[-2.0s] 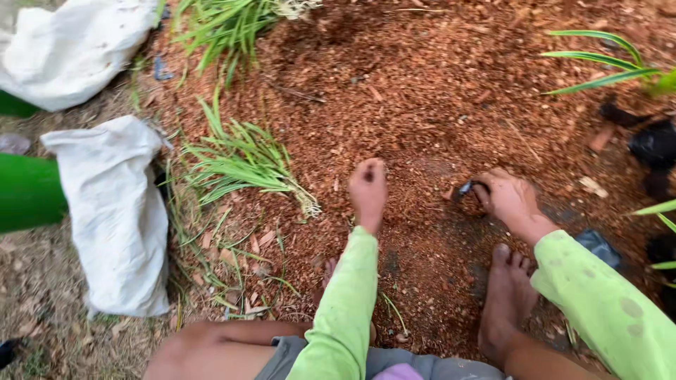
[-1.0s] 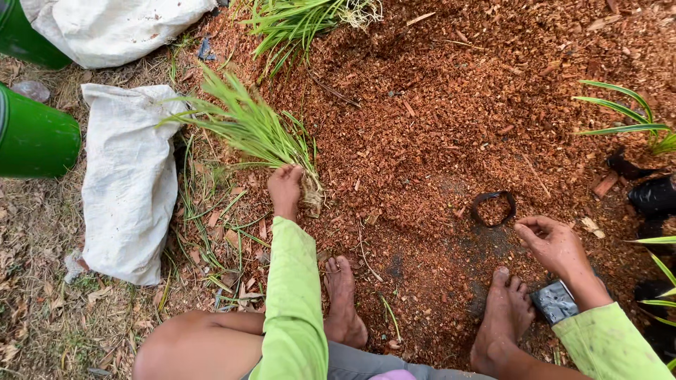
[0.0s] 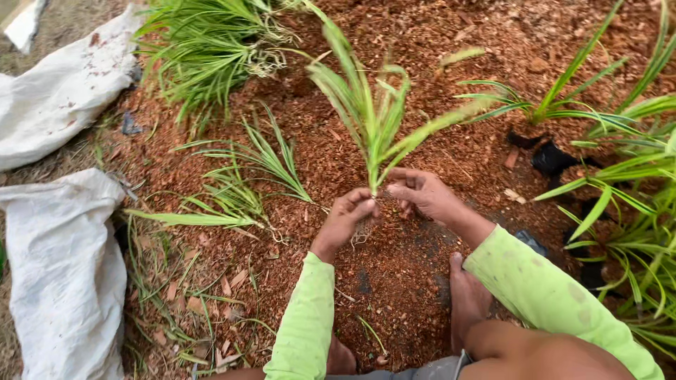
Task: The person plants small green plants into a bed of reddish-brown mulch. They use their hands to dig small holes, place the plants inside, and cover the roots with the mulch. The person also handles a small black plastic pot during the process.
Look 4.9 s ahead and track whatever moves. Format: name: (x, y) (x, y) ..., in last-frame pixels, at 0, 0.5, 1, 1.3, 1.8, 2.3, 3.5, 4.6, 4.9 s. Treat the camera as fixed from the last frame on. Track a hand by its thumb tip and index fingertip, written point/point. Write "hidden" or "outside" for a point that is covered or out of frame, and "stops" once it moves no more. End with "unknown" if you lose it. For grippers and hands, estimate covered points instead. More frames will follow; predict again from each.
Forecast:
striped green seedling: (376, 142) (472, 140) (523, 135) (566, 143) (576, 142) (572, 139) (535, 149) (446, 186) (424, 183)
striped green seedling: (280, 167) (280, 167) (280, 167) (282, 169) (271, 195) stops
left hand: (373, 202)/(378, 194) (431, 206)/(439, 197) (476, 190)/(481, 176) (352, 213)/(348, 217) (430, 195)/(434, 194) (431, 204)/(429, 194) (428, 218)/(432, 210) (434, 224)/(430, 210) (428, 215)/(426, 212)
right hand: (387, 191)/(385, 172) (447, 181)/(448, 178) (476, 179)/(478, 182) (511, 177)/(513, 177) (514, 178)/(514, 182) (511, 175)/(514, 173) (485, 182)/(488, 184) (436, 207)/(445, 212) (445, 213)/(450, 200)

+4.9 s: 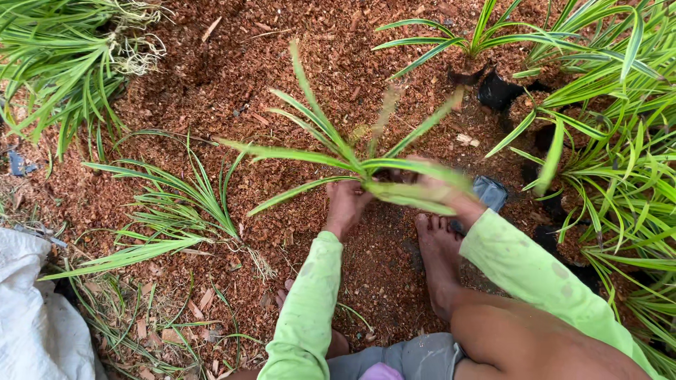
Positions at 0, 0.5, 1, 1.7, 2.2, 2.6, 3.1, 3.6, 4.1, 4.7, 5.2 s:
striped green seedling: (361, 167) (356, 173) (390, 156) (382, 158) (397, 172) (407, 186) (397, 188) (408, 182) (408, 179) (415, 179) (415, 191)
small black plastic planting bag: (374, 184) (380, 188) (382, 182) (375, 181) (371, 183) (371, 181) (359, 179) (376, 179) (375, 163) (378, 160) (381, 168)
left hand: (379, 193)/(377, 190) (374, 191)/(376, 190) (383, 192)/(382, 188) (394, 181)/(383, 176) (369, 176)/(374, 175) (327, 122)/(309, 105) (340, 166)/(345, 162) (372, 183)/(371, 170) (371, 182)/(376, 171) (356, 105)/(358, 90) (368, 161)/(371, 144)
right hand: (396, 187)/(399, 170) (402, 187)/(402, 167) (387, 190)/(394, 169) (381, 174)/(379, 164) (398, 183)/(395, 180) (413, 191)/(402, 182) (398, 194)/(382, 189) (414, 184)/(394, 178) (408, 183)/(396, 181) (413, 182)/(395, 175) (417, 192)/(402, 187)

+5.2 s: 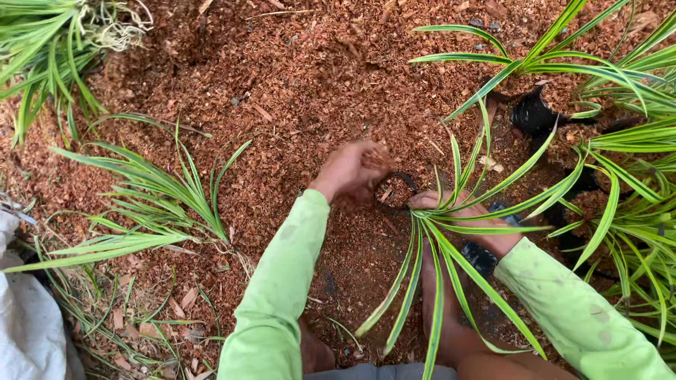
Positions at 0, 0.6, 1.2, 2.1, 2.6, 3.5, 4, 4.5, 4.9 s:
striped green seedling: (428, 213) (427, 204) (412, 153) (414, 135) (410, 141) (422, 154) (414, 161) (405, 164) (436, 164)
small black plastic planting bag: (395, 191) (400, 190) (404, 181) (405, 185) (405, 184) (406, 193) (405, 204) (404, 197) (409, 206)
left hand: (380, 177)/(385, 157) (386, 191)/(386, 178) (398, 192)/(400, 174) (398, 191)/(391, 171) (400, 195)/(394, 171) (380, 209)/(392, 197) (384, 200)/(391, 200) (388, 212)/(398, 190) (401, 203)/(406, 183)
right hand: (429, 215)/(413, 208) (421, 212)/(412, 202) (421, 186)/(417, 170) (411, 170)/(411, 159) (406, 182)/(412, 170) (431, 199)/(420, 186) (409, 217)/(406, 204) (425, 180)/(420, 161) (407, 194)/(421, 188)

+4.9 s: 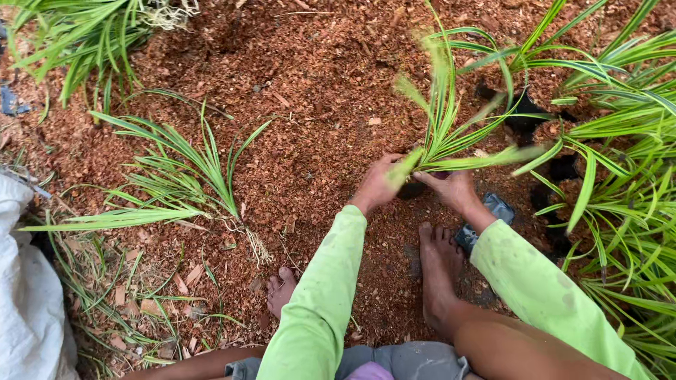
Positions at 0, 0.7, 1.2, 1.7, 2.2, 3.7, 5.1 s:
striped green seedling: (437, 146) (442, 144) (434, 140) (440, 137) (441, 138) (441, 142) (421, 140)
small black plastic planting bag: (412, 184) (421, 172) (411, 172) (408, 168) (419, 166) (411, 175) (407, 177)
left hand: (406, 178)/(410, 163) (416, 187)/(411, 180) (386, 160)/(377, 145) (383, 172)/(375, 169) (418, 184)/(414, 172) (390, 181)/(406, 170) (407, 180)/(400, 165)
right hand: (410, 173)/(423, 169) (420, 164)/(425, 153) (415, 158)/(420, 151) (416, 161)/(422, 156) (418, 168)/(424, 162) (418, 181)/(430, 165) (414, 181)/(414, 192)

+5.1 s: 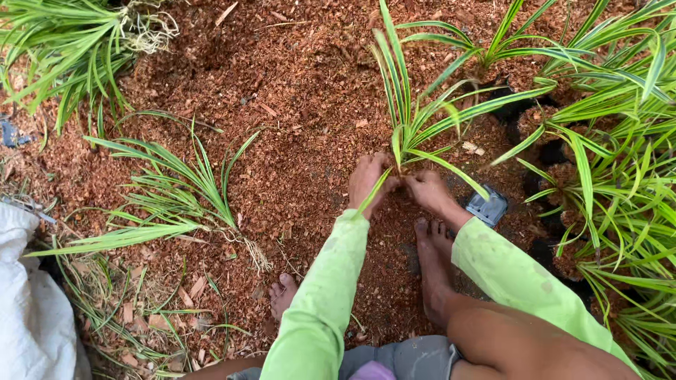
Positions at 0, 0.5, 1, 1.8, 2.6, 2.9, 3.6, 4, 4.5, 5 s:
striped green seedling: (407, 137) (382, 151) (378, 177) (404, 156) (400, 174) (400, 170) (429, 151) (539, 91) (555, 87) (555, 87)
small black plastic planting bag: (397, 175) (387, 178) (395, 180) (395, 178) (392, 188) (400, 187) (406, 167) (491, 134) stops
left hand: (397, 178)/(389, 163) (369, 180)/(366, 156) (379, 203)/(377, 203) (384, 151)/(384, 137) (388, 187)/(384, 179) (387, 209)/(393, 174) (361, 169)/(362, 160) (400, 254)/(395, 259) (459, 212)/(467, 185) (319, 119)/(307, 112)
right hand: (404, 178)/(406, 189) (393, 186)/(407, 170) (394, 172)/(395, 159) (399, 164)/(403, 161) (398, 190)/(413, 155) (405, 178)/(405, 161) (426, 172)/(421, 170) (498, 137)/(495, 137) (467, 230)/(470, 215) (480, 204)/(479, 203)

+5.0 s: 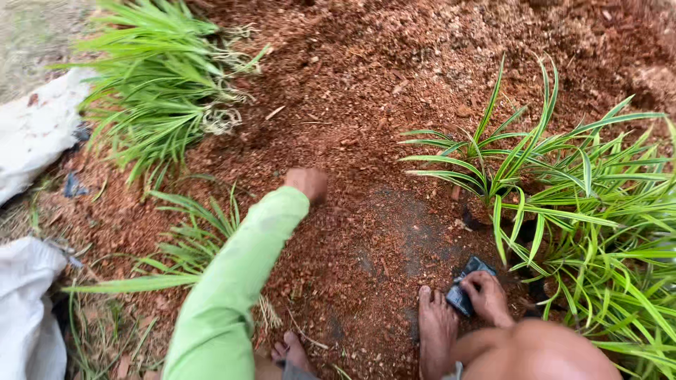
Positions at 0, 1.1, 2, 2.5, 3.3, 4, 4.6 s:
small black plastic planting bag: (472, 279) (337, 204) (463, 228) (438, 184) (425, 185) (392, 161) (435, 186)
bundle of folded black bags: (466, 291) (444, 308) stops
left hand: (328, 200)/(319, 196) (313, 167)/(315, 167) (468, 222)/(472, 221) (407, 181)/(408, 174) (442, 204)/(448, 203) (394, 189)/(389, 175) (403, 209)/(423, 174)
right hand: (465, 279)/(464, 279) (375, 244)/(366, 228) (452, 201)/(479, 238) (463, 199)/(465, 181) (444, 196)/(434, 187) (495, 166)/(487, 176) (481, 179)/(485, 167)

